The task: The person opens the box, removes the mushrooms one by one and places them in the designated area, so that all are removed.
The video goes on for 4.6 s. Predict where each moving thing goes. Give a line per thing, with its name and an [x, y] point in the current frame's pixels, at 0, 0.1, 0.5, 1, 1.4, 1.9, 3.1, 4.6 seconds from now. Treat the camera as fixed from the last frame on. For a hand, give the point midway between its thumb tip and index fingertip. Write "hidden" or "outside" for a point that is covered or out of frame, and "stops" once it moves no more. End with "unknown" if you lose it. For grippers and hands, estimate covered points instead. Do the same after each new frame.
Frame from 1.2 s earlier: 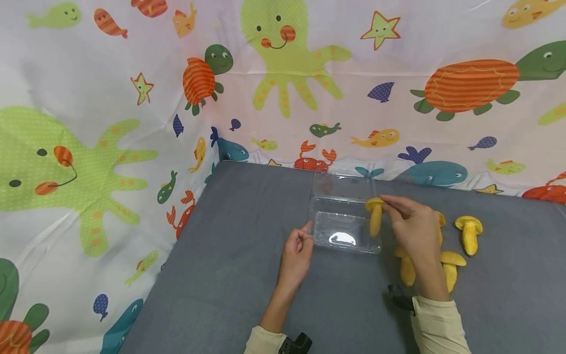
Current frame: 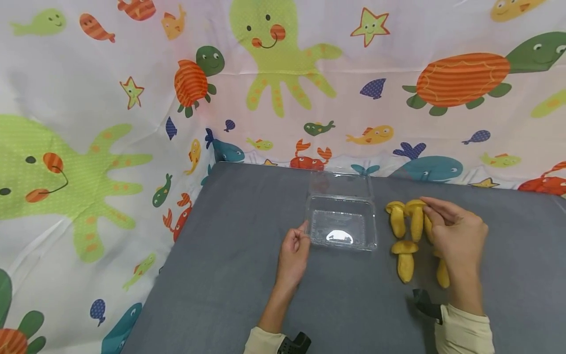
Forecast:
yellow toy mushroom: [417, 218] [420, 220] [435, 223] [454, 228] [472, 236] [484, 249] [487, 263] [480, 268]
right hand: [425, 201] [429, 202] [445, 204] [465, 209] [484, 217] [498, 231] [495, 243] [484, 245]

